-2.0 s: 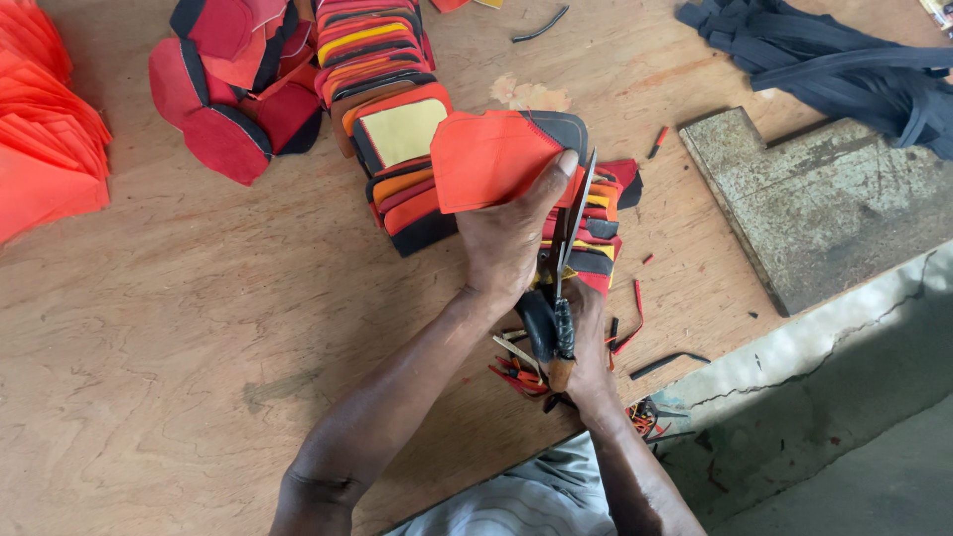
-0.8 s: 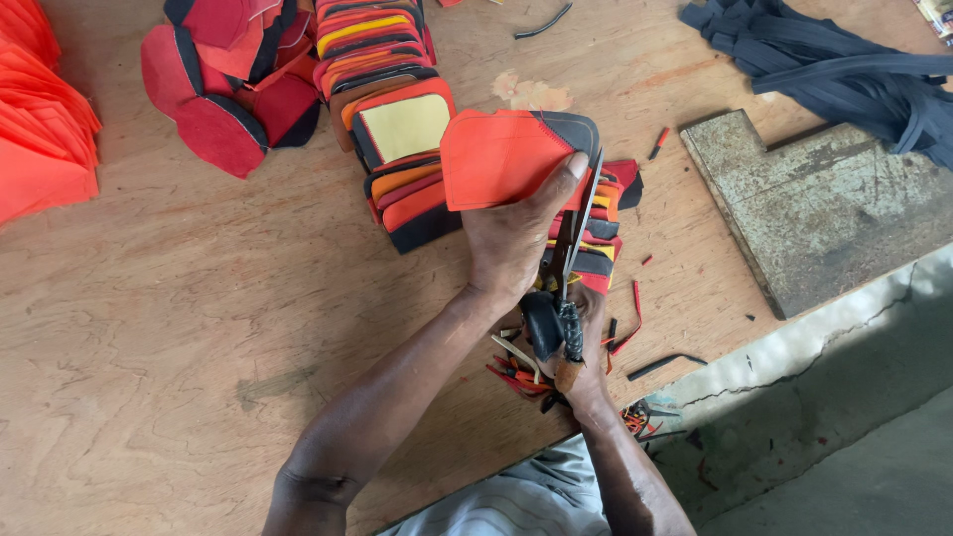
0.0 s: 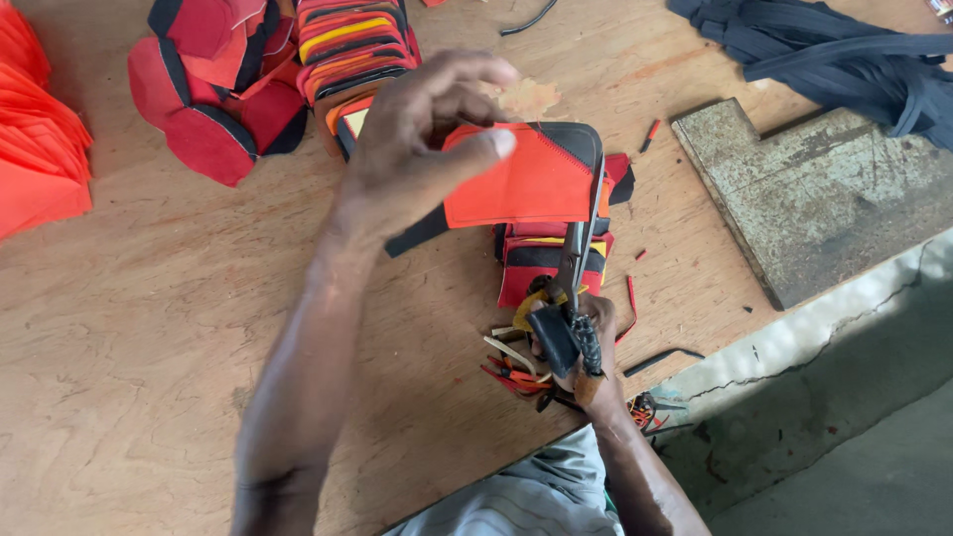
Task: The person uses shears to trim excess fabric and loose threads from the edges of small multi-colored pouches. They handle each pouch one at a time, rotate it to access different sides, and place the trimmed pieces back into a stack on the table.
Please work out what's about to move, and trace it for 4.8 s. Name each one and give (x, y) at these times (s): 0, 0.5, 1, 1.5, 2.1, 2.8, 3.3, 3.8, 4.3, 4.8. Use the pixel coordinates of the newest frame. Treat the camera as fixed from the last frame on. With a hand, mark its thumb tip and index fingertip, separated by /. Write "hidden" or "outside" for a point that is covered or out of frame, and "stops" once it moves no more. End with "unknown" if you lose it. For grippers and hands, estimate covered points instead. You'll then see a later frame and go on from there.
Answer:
large metal shears: (570, 290) (570, 294) (571, 293) (571, 292) (571, 295) (583, 283) (583, 287) (604, 292) (596, 274) (603, 272)
orange pouch with dark corner: (521, 176) (525, 190) (529, 191) (522, 194) (525, 203) (527, 227) (522, 233) (545, 206) (548, 174) (548, 181)
left hand: (500, 147)/(503, 90) (573, 178)/(561, 154) (581, 180)/(557, 176) (576, 186)/(572, 175) (575, 196)/(577, 177) (575, 208)/(566, 199) (571, 214)/(572, 207) (535, 162)/(590, 161) (607, 195)/(590, 189) (602, 204)/(586, 193)
right hand: (544, 307)/(544, 304) (535, 315)/(543, 328) (541, 318)/(570, 312) (536, 311)/(574, 304) (540, 329)/(582, 308) (538, 292)/(540, 308) (544, 301)/(556, 328) (561, 302)/(560, 311) (557, 280)/(547, 295) (565, 275)/(553, 279)

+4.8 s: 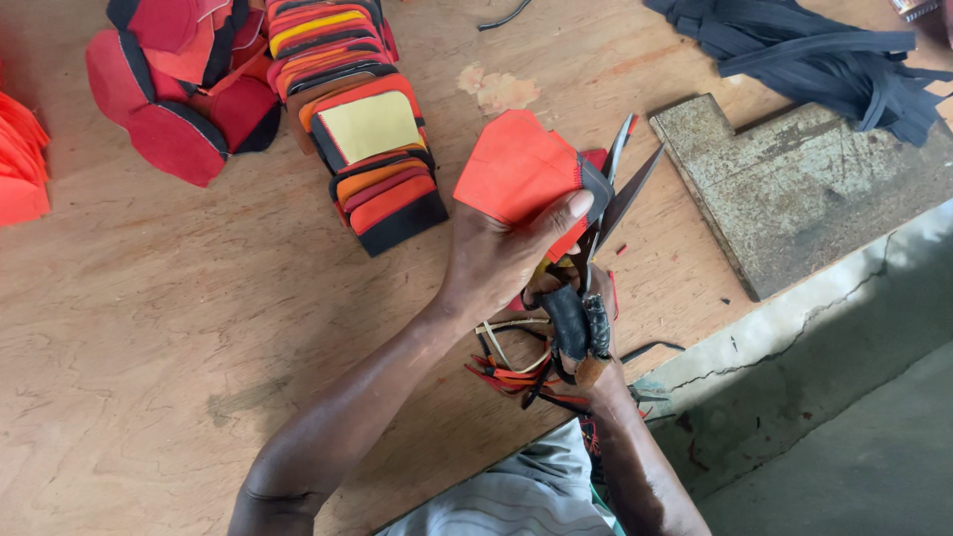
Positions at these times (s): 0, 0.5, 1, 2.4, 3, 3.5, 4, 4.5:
large metal shears: (585, 268) (582, 265) (580, 266) (564, 286) (560, 287) (571, 277) (568, 283) (579, 276)
orange pouch with dark corner: (529, 177) (526, 165) (532, 152) (531, 150) (532, 157) (547, 170) (542, 178) (557, 192)
left hand: (583, 199)/(567, 188) (580, 197)/(561, 178) (565, 185)/(555, 171) (554, 181)/(543, 134) (558, 185)/(538, 128) (572, 203)/(554, 144) (558, 189)/(555, 155) (568, 196)/(564, 178)
right hand: (547, 271)/(535, 276) (539, 269)/(534, 290) (536, 282)/(539, 305) (528, 300)/(534, 317) (525, 302)/(533, 316) (537, 277)/(539, 291) (536, 292)/(536, 311) (530, 279)/(541, 306)

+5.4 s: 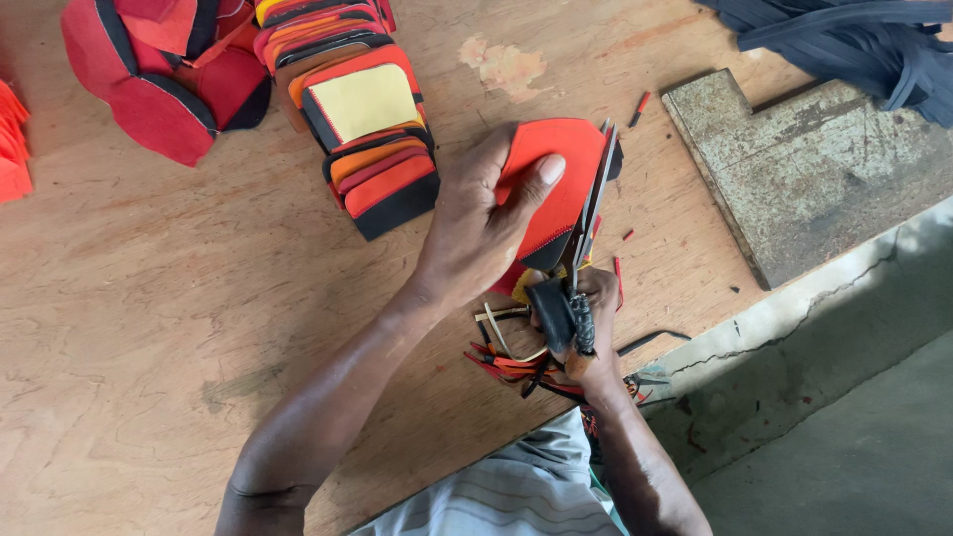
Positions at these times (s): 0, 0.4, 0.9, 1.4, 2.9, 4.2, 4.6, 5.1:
large metal shears: (573, 268) (589, 251) (592, 249) (595, 258) (583, 285) (583, 295) (585, 296) (577, 277)
orange pouch with dark corner: (554, 188) (561, 198) (564, 201) (550, 190) (531, 207) (526, 243) (525, 248) (544, 109)
left hand: (560, 162)/(565, 141) (573, 177)/(578, 161) (577, 185)/(582, 160) (574, 171)/(565, 155) (568, 196)/(526, 165) (576, 220)/(514, 197) (564, 229)/(517, 200) (516, 151)/(483, 114)
right hand: (532, 277)/(533, 295) (546, 260)/(543, 252) (548, 258)/(550, 249) (546, 267)/(553, 273) (549, 311)/(589, 295) (552, 315)/(590, 300) (545, 308)/(552, 320) (539, 297)/(535, 295)

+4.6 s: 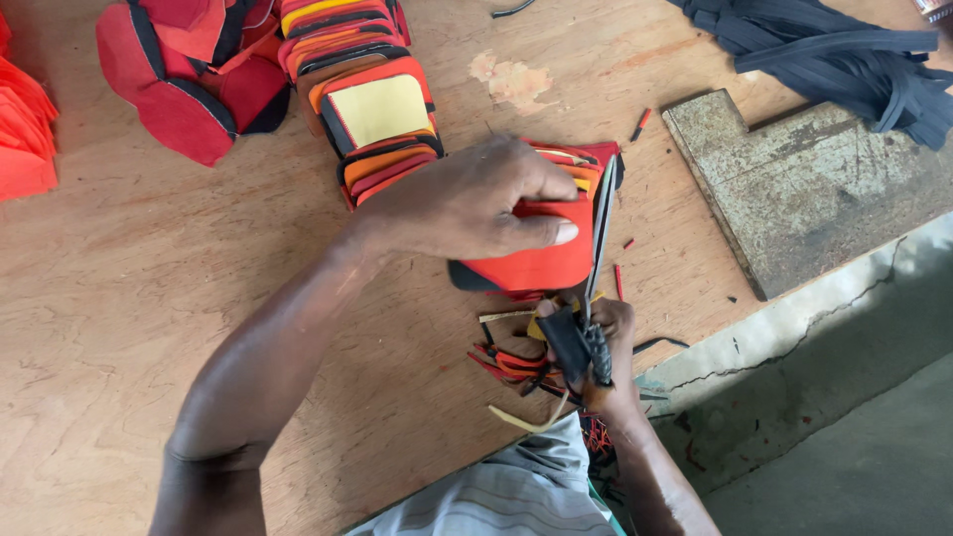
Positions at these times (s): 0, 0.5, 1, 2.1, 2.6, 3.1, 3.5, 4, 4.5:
large metal shears: (585, 302) (578, 281) (561, 271) (565, 269) (564, 272) (563, 270) (574, 261) (574, 260) (563, 277)
orange pouch with dark corner: (529, 249) (548, 117) (535, 110) (549, 115) (552, 119) (552, 123) (564, 131) (568, 138) (551, 158)
left hand: (567, 232)/(522, 204) (523, 157)/(492, 121) (550, 174)/(547, 102) (562, 180)/(562, 113) (561, 184)/(562, 119) (564, 186)/(563, 120) (575, 201)/(577, 133) (572, 203)/(578, 134) (566, 196)/(570, 132)
right hand: (546, 313)/(553, 325) (540, 300)/(537, 299) (519, 288)/(534, 300) (526, 292)/(542, 312) (528, 296)/(532, 316) (529, 314)/(568, 293) (533, 272)/(555, 296) (536, 273)/(542, 300) (525, 289)/(531, 316)

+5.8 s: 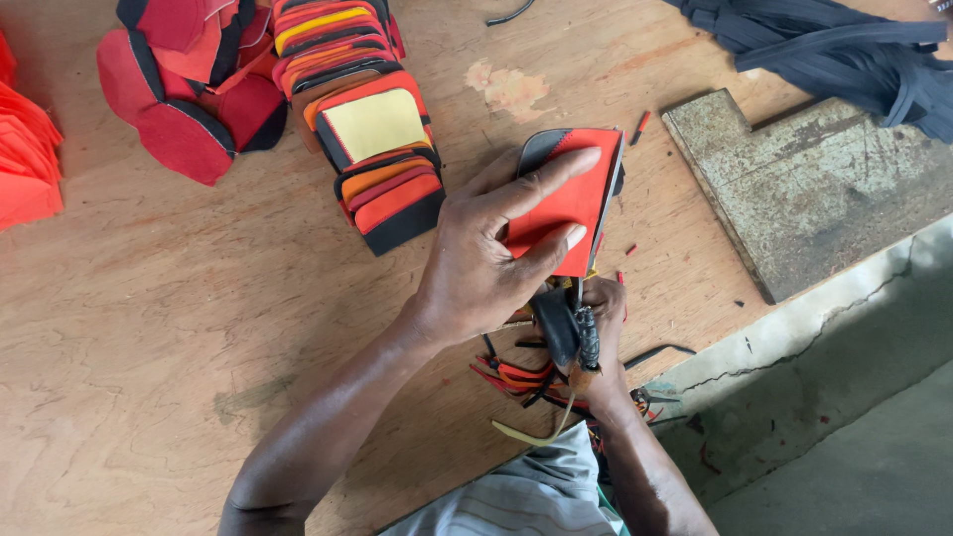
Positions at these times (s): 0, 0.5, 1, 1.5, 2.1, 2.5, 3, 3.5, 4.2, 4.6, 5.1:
large metal shears: (576, 286) (589, 298) (646, 285) (643, 289) (686, 308) (692, 325) (638, 309) (607, 306) (589, 283) (576, 270) (574, 271)
orange pouch with dark corner: (563, 199) (583, 223) (420, 223) (392, 216) stops
red pouch with dark band: (521, 278) (521, 278) (521, 278) (521, 278) (545, 292) (532, 283) (505, 229) (530, 215) (525, 176) (527, 170) (517, 166)
left hand: (571, 232)/(584, 153) (588, 254)/(609, 180) (426, 228)/(461, 169) (481, 265)/(488, 204) (522, 322)/(534, 290) (517, 297)/(514, 273) (484, 255)/(480, 232) (506, 233)/(513, 222) (554, 204)/(557, 184) (565, 210)/(558, 188) (561, 199)/(557, 177)
right hand: (536, 302)/(540, 312) (556, 300)/(556, 308) (621, 301)/(605, 296) (605, 295)/(603, 309) (636, 311)/(642, 313) (654, 331)/(661, 314) (589, 321)/(600, 330) (571, 325)/(591, 339) (550, 298)/(548, 293) (542, 300)/(566, 282) (537, 296)/(552, 299)

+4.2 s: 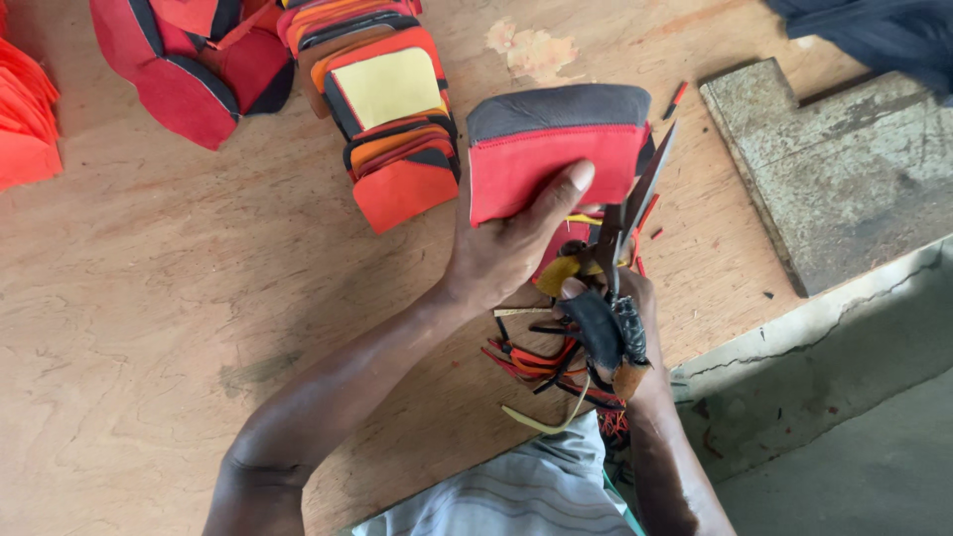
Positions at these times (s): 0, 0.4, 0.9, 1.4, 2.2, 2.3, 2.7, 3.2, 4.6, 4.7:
large metal shears: (610, 268) (598, 255) (594, 254) (595, 252) (592, 255) (592, 256) (590, 257) (605, 241) (621, 228) (624, 225)
red pouch with dark band: (555, 152) (556, 146) (545, 141) (543, 140) (543, 141) (543, 141) (541, 143) (555, 158) (565, 171) (567, 172)
left hand: (580, 183)/(584, 161) (591, 190)/(584, 165) (588, 178)/(584, 153) (585, 181)/(582, 156) (584, 175)/(578, 154) (585, 176)/(577, 152) (584, 178)/(573, 149) (596, 197)/(587, 170) (591, 185)/(586, 184) (593, 187)/(587, 191)
right hand: (568, 283)/(565, 277) (560, 286)/(586, 267) (554, 280)/(569, 283) (547, 273)/(567, 299) (554, 275)/(561, 290) (553, 289)/(585, 269) (551, 275)/(559, 292) (561, 249)/(565, 269) (575, 234)/(570, 253) (582, 234)/(578, 240)

